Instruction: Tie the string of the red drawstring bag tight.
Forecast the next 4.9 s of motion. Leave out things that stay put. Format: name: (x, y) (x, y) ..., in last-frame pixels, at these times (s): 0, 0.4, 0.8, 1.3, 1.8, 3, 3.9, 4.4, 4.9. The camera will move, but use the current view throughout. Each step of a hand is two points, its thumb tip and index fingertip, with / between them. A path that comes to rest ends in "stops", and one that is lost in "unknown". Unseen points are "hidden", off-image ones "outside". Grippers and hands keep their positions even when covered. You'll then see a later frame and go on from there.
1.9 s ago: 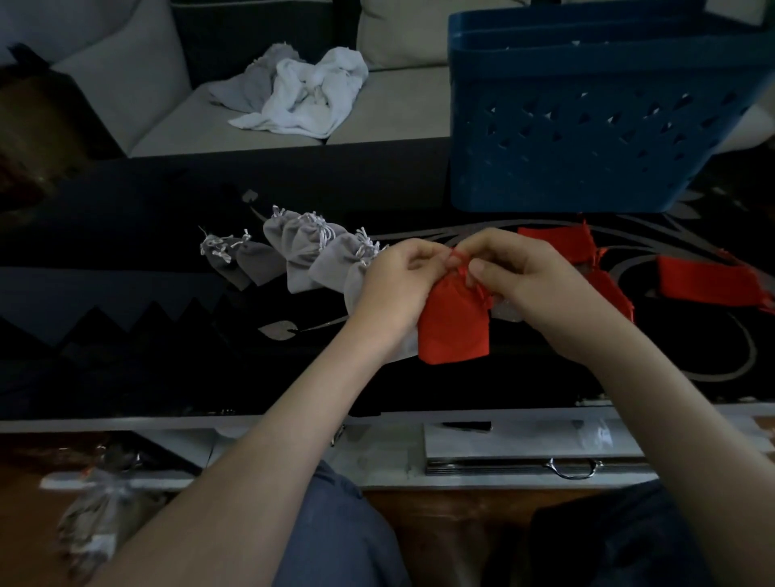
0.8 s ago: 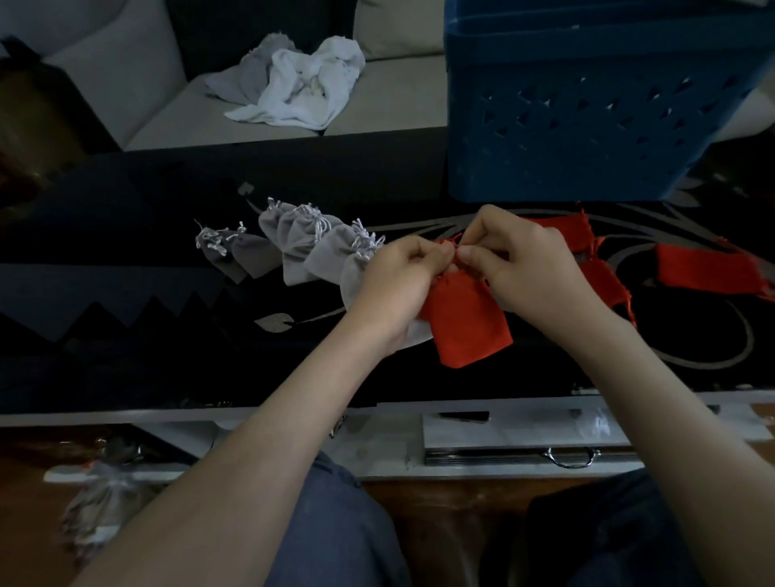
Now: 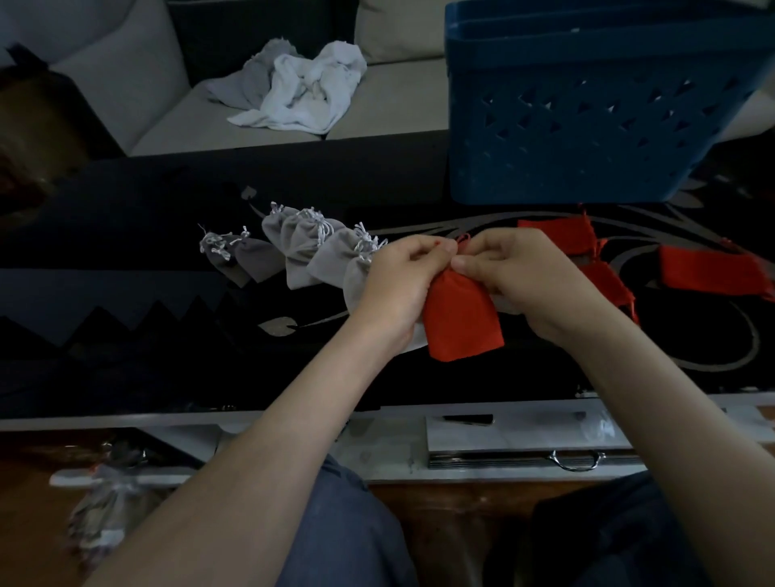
red drawstring bag: (461, 316) (474, 313) (495, 318) (487, 323) (476, 325) (475, 290) (477, 298) (471, 301) (472, 289)
left hand: (452, 245)/(462, 253) (465, 241)/(475, 246) (468, 247)/(477, 251) (467, 279)/(468, 277) (458, 273)/(462, 272) (461, 228)/(456, 234) (464, 229)/(456, 243) (459, 242)/(454, 249) (454, 242)/(450, 248)
right hand: (445, 259)/(451, 267) (463, 258)/(465, 268) (472, 258)/(469, 275) (467, 270)/(466, 291) (454, 280)/(462, 293) (470, 235)/(446, 239) (473, 235)/(468, 242) (470, 252)/(464, 237) (473, 239)/(466, 250)

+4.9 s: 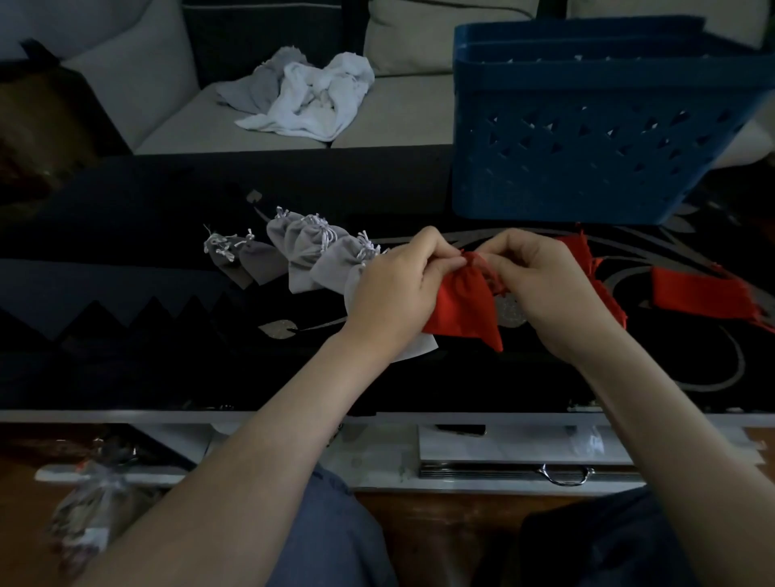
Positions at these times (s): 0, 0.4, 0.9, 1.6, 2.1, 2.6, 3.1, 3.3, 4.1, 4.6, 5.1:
red drawstring bag: (472, 303) (461, 298) (498, 306) (484, 305) hidden hidden hidden (482, 311) stops
red drawstring bag: (609, 303) (609, 303) (609, 303) (609, 303) (578, 304) (600, 277) (534, 280) (455, 289) (417, 267) (456, 273) (453, 288)
left hand: (455, 255)/(452, 261) (433, 254)/(437, 262) (475, 282)/(461, 266) (462, 312)/(449, 253) (523, 290)/(514, 271) (528, 247)/(513, 290) (442, 226)/(476, 237) (397, 227)/(434, 242) (341, 229)/(361, 238) (441, 275)/(464, 287) (466, 247)/(488, 304)
right hand: (474, 254)/(467, 264) (494, 249)/(492, 259) (483, 270)/(485, 267) (478, 310)/(489, 248) (596, 296)/(633, 284) (573, 255)/(578, 253) (497, 259)/(490, 250) (483, 266)/(470, 263) (508, 246)/(511, 237) (467, 230)/(468, 238) (478, 218)/(456, 221)

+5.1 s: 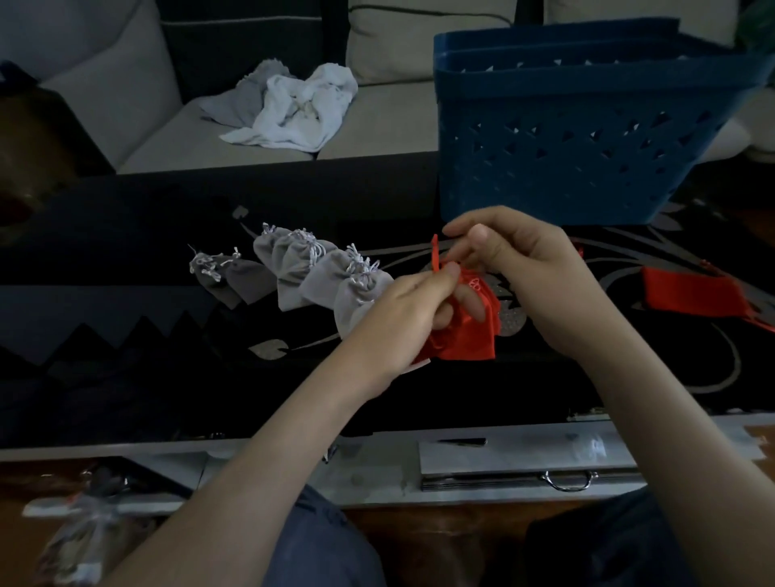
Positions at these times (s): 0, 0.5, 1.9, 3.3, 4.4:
red drawstring bag: (436, 339) (453, 343) (478, 333) (467, 284) (438, 315)
left hand: (456, 260)/(481, 318) (430, 251)/(442, 286) (445, 255)/(429, 274) (403, 256)/(402, 296) (437, 253)/(449, 264)
right hand: (466, 231)/(444, 234) (445, 260)/(438, 270) (458, 258)/(426, 255) (544, 213)/(544, 210) (444, 245)/(442, 250)

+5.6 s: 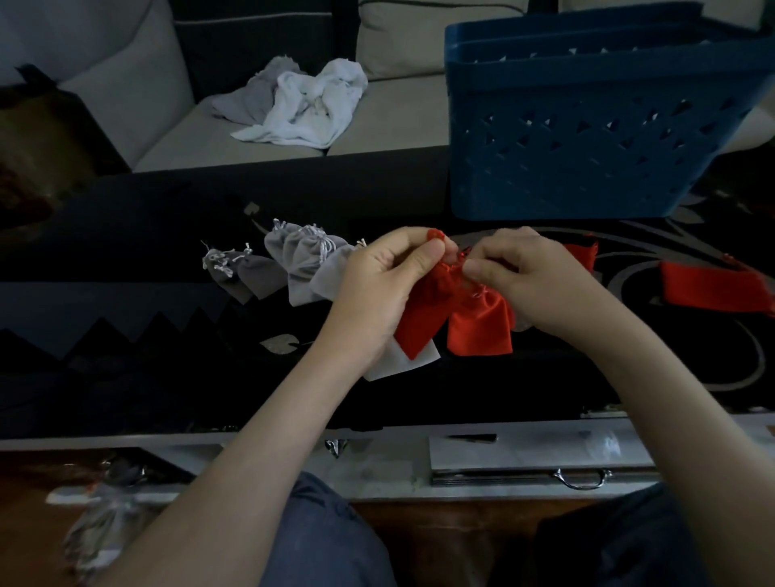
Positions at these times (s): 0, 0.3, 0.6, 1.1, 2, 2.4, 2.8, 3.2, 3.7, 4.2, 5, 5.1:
red drawstring bag: (426, 311) (444, 341) (464, 334) (457, 333) (447, 331) (444, 340) (444, 344) (438, 346) (460, 330) (474, 338) (475, 332) (484, 335)
left hand: (437, 245)/(456, 249) (453, 260)/(459, 243) (447, 255)/(449, 258) (438, 259)/(460, 253) (446, 255)/(455, 268) (453, 258)/(456, 274) (444, 256)/(451, 271) (441, 261)/(452, 272) (441, 255)/(455, 264) (461, 267)/(466, 269) (453, 257)/(462, 255) (456, 261)/(463, 256)
right hand: (460, 266)/(462, 287) (478, 256)/(497, 284) (469, 253)/(461, 269) (451, 272)/(453, 243) (451, 248)/(449, 276) (453, 265)/(447, 281) (451, 260)/(449, 269) (441, 279)/(447, 298) (443, 273)/(445, 279) (460, 274)/(462, 286) (458, 268)/(455, 278) (463, 267)/(455, 282)

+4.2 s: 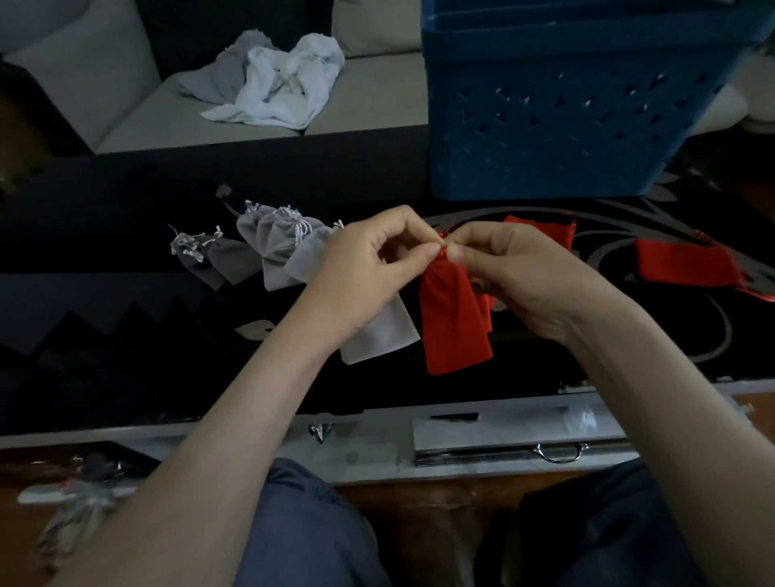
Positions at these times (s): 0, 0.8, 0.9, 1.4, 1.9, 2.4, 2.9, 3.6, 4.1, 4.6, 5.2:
red drawstring bag: (453, 317) (437, 292) (436, 289) (418, 309) (440, 315) (434, 320) (421, 294) (476, 270) (449, 283) (431, 290) (458, 292)
left hand: (439, 245)/(444, 247) (430, 234)/(440, 232) (434, 238)/(441, 233) (432, 253)/(432, 253) (426, 267)/(430, 266) (429, 268)/(430, 266) (418, 239)/(421, 234) (435, 230)/(439, 224) (436, 227)/(417, 245) (421, 230)/(416, 262) (459, 282)/(449, 273)
right hand: (438, 252)/(440, 265) (436, 245)/(433, 256) (440, 244)/(433, 260) (430, 257)/(430, 267) (422, 258)/(426, 269) (426, 258)/(432, 271) (451, 229)/(426, 237) (452, 226)/(437, 224) (444, 235)/(438, 244) (453, 229)/(451, 245) (464, 245)/(457, 251)

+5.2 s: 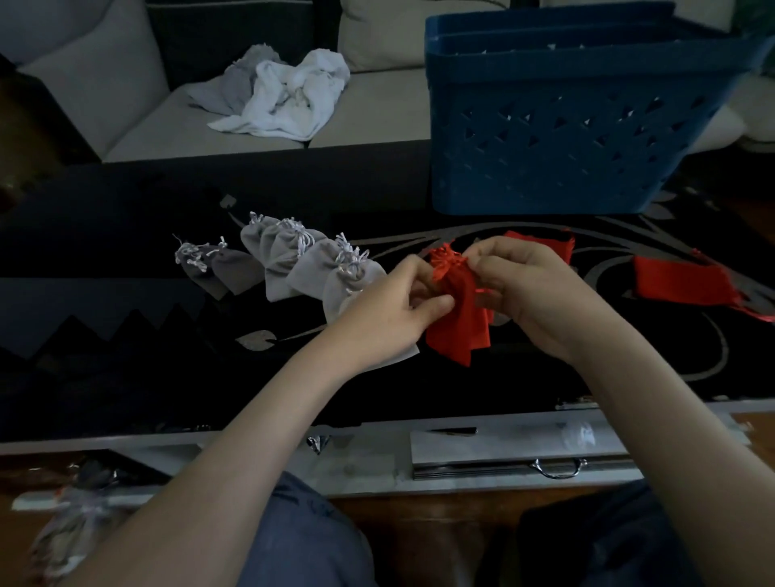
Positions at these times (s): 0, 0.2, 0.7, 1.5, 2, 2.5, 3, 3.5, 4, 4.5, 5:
red drawstring bag: (454, 315) (445, 325) (471, 320) (463, 291) stops
red drawstring bag: (545, 248) (545, 248) (545, 248) (530, 257) (551, 271) (494, 246) (459, 277) (430, 276) (409, 291) (442, 336) (451, 347)
left hand: (458, 297)/(448, 287) (442, 301)/(420, 284) (461, 278)/(449, 256) (503, 275)/(509, 278) (479, 316)/(481, 302) (417, 217)/(443, 280) (409, 241)/(414, 285) (373, 228)/(367, 262) (339, 226)/(346, 242) (432, 270)/(431, 267) (453, 294)/(464, 298)
right hand: (463, 261)/(456, 266) (451, 279)/(437, 267) (475, 313)/(456, 255) (551, 263)/(556, 255) (555, 274)/(585, 261) (487, 254)/(486, 233) (478, 255)/(460, 268) (495, 250)/(491, 262) (512, 258)/(509, 276) (463, 262)/(471, 282) (439, 256)/(447, 272)

